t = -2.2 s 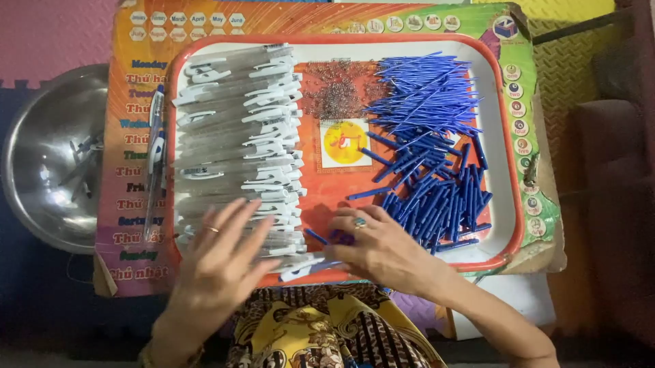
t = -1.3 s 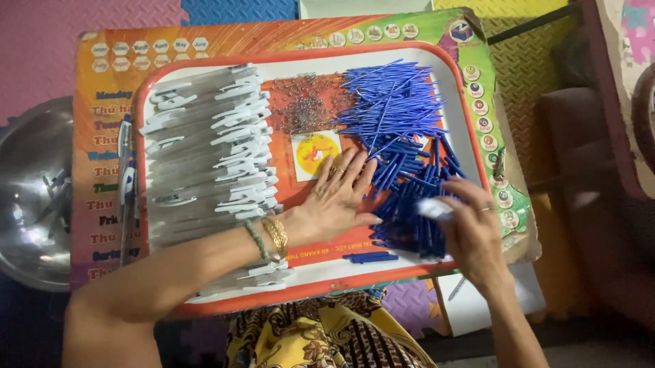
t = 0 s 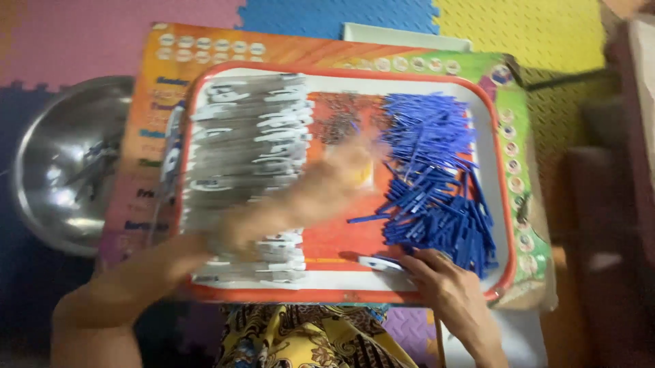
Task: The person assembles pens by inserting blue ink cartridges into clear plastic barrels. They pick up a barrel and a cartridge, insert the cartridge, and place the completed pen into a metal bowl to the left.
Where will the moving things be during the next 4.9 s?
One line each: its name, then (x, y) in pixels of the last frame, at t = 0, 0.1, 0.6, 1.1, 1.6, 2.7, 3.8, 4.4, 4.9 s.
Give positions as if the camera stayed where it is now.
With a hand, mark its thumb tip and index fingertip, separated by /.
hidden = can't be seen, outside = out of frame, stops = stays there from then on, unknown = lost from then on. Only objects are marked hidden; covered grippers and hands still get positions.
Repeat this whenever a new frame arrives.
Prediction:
assembled clear pen with white clip and blue button: (401, 268) (414, 269) (372, 153) (414, 141) (464, 161) (407, 180) (384, 167) (499, 166) (416, 166)
clear pen barrel with white clip: (173, 138) (173, 138) (175, 144) (176, 150) (167, 118) (315, 200) (320, 227) (320, 251) (316, 198)
left hand: (375, 187)/(390, 151) (271, 132)/(273, 80) (189, 151)/(175, 125) (183, 140)/(173, 124) (170, 113)/(182, 101) (315, 195)/(338, 176) (331, 227)/(352, 207) (331, 248)/(357, 194) (327, 201)/(340, 201)
right hand: (410, 278)/(398, 258) (419, 277)/(412, 258) (380, 161)/(380, 141) (409, 156)/(421, 159) (425, 151)/(397, 165) (339, 180)/(352, 177) (354, 178)/(339, 172) (470, 170)/(466, 196) (393, 178)/(375, 176)

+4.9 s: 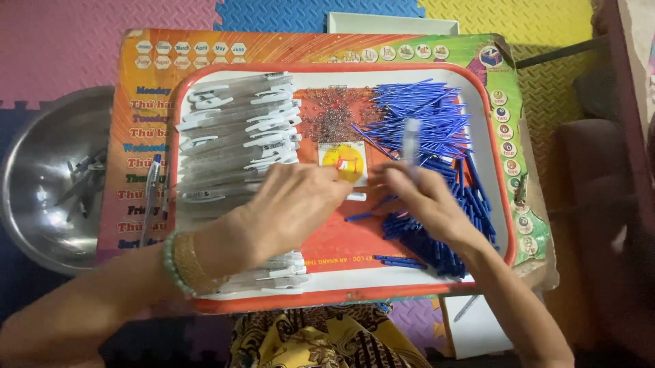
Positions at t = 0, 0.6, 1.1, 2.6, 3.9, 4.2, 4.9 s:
assembled clear pen with white clip and blue button: (410, 158) (405, 154) (427, 124) (366, 205) (460, 172) (419, 185) (413, 185)
clear pen barrel with white clip: (312, 199) (263, 185) (281, 160) (310, 221) (311, 227) stops
clear pen barrel with white clip: (150, 202) (150, 202) (150, 202) (150, 202) (269, 187) (311, 199) (321, 199)
left hand: (323, 202)/(337, 200) (259, 180)/(258, 192) (289, 164)/(291, 168) (306, 223)/(310, 214) (267, 196)/(276, 161) (316, 204)/(327, 185) (327, 205)/(335, 178)
right hand: (389, 173)/(370, 171) (384, 176)/(378, 177) (409, 140)/(410, 144) (360, 217)/(359, 200) (422, 164)/(409, 179) (350, 195)/(368, 184) (338, 187)/(352, 184)

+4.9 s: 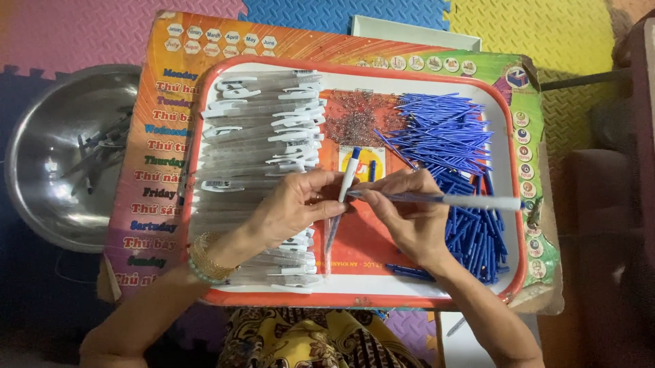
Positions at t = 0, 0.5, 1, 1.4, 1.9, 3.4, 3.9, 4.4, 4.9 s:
assembled clear pen with white clip and blue button: (442, 199) (434, 263) (436, 147) (491, 157) (430, 161) (459, 158) (520, 131) (505, 133) (505, 136)
clear pen barrel with white clip: (341, 202) (345, 202) (353, 253) (344, 246) (358, 193) (345, 219) (354, 217) stops
left hand: (348, 209)/(358, 183) (353, 210)/(363, 183) (366, 252)/(391, 194) (358, 245)/(382, 192) (386, 201)/(383, 193) (354, 198)/(353, 168) (368, 159)/(372, 162) (340, 117)/(353, 120) (169, 146)/(176, 118)
right hand: (365, 193)/(380, 192) (365, 215)/(374, 217) (412, 165)/(407, 187) (468, 167)/(479, 192) (409, 174)/(389, 179) (434, 173)/(426, 176) (489, 139)/(488, 139) (488, 137)/(489, 128) (486, 139)/(481, 131)

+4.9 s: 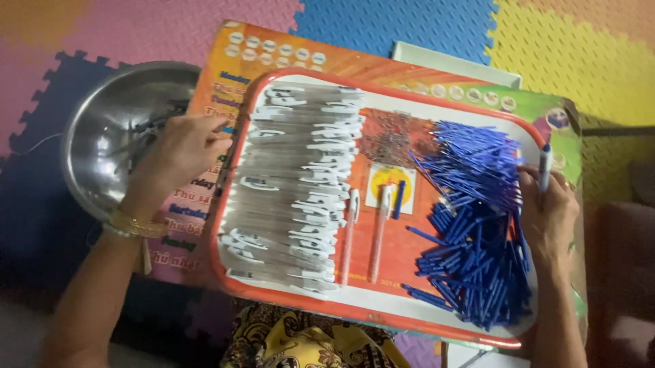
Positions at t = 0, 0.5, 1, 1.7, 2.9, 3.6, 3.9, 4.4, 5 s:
assembled clear pen with white clip and blue button: (545, 176) (544, 177) (548, 177) (555, 179) (561, 179) (432, 211) (400, 203) (386, 229) (467, 221)
clear pen barrel with white clip: hidden hidden hidden hidden (194, 160) (286, 192) (349, 186) (346, 176) (366, 213)
left hand: (222, 140)/(231, 116) (249, 123)/(241, 98) (248, 109)/(234, 90) (223, 187)/(224, 151) (197, 165)/(192, 159) (281, 194)/(285, 184) (346, 192)/(350, 152) (363, 183)/(356, 150) (375, 224)/(388, 196)
right hand: (524, 176)/(519, 167) (524, 178)/(520, 171) (528, 180)/(522, 171) (532, 183)/(526, 173) (537, 181)/(530, 173) (411, 208)/(402, 181) (384, 223)/(374, 231) (374, 237)/(381, 219) (389, 213)/(399, 206)

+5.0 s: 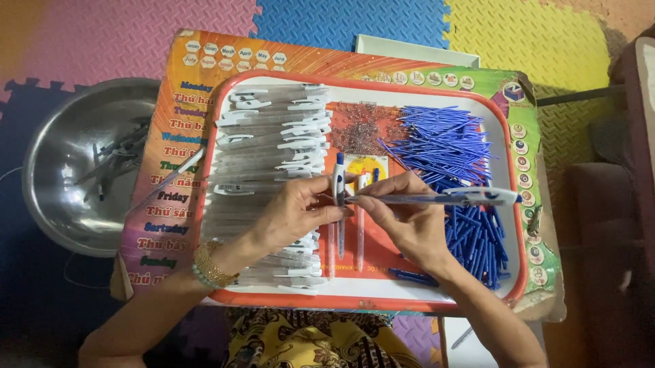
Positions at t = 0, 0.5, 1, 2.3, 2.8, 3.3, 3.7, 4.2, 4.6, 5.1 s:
assembled clear pen with white clip and blue button: (435, 198) (433, 197) (403, 258) (480, 191) (447, 179) (506, 138) (509, 133) (507, 138) (383, 164) (372, 187)
clear pen barrel with white clip: (340, 204) (340, 206) (338, 208) (352, 248) (356, 250) (345, 252) (334, 175) (344, 180) (344, 222) (337, 229)
left hand: (349, 214)/(359, 186) (349, 214)/(354, 187) (353, 215)/(356, 201) (364, 247)/(383, 189) (367, 245)/(380, 190) (365, 250)/(378, 199) (357, 168)/(355, 142) (357, 181)/(365, 136) (353, 217)/(355, 175) (198, 158)/(185, 128)
right hand: (361, 201)/(371, 194) (354, 201)/(362, 195) (349, 217)/(349, 216) (472, 211)/(478, 227) (415, 182)/(400, 177) (484, 120)/(476, 133) (489, 116)/(483, 121) (479, 123)/(468, 131) (377, 184)/(382, 175) (369, 206)/(377, 198)

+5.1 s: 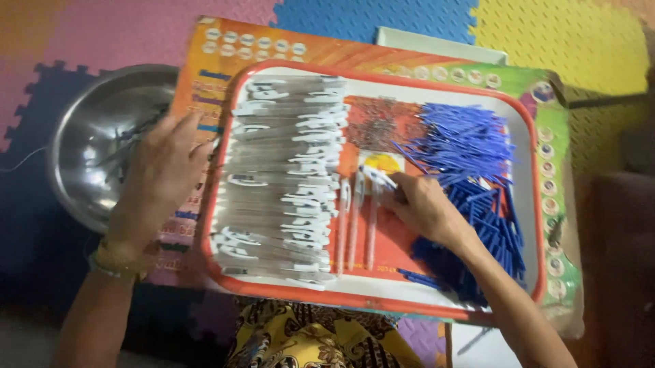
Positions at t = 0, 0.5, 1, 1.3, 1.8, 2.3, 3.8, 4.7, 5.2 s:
assembled clear pen with white clip and blue button: (387, 184) (378, 196) (474, 172) (460, 197) (453, 194) (452, 198) (480, 201) (456, 218) (404, 269)
clear pen with white clip and blue button: (183, 167) (179, 167) (291, 164) (343, 177) (351, 192) (356, 189) (364, 204) (366, 200) (362, 199)
left hand: (214, 145)/(203, 114) (191, 167)/(191, 152) (299, 176)/(307, 157) (347, 192)/(356, 173) (360, 202)/(368, 181) (365, 199)/(371, 176) (370, 212)/(378, 191) (376, 207)/(380, 183) (372, 203)/(380, 186)
right hand: (384, 202)/(392, 195) (376, 214)/(380, 207) (474, 161)/(416, 164) (387, 191)/(394, 181) (374, 185)/(385, 181) (374, 179)/(385, 184) (406, 192)/(405, 198) (380, 197)/(388, 200) (373, 214)/(375, 217)

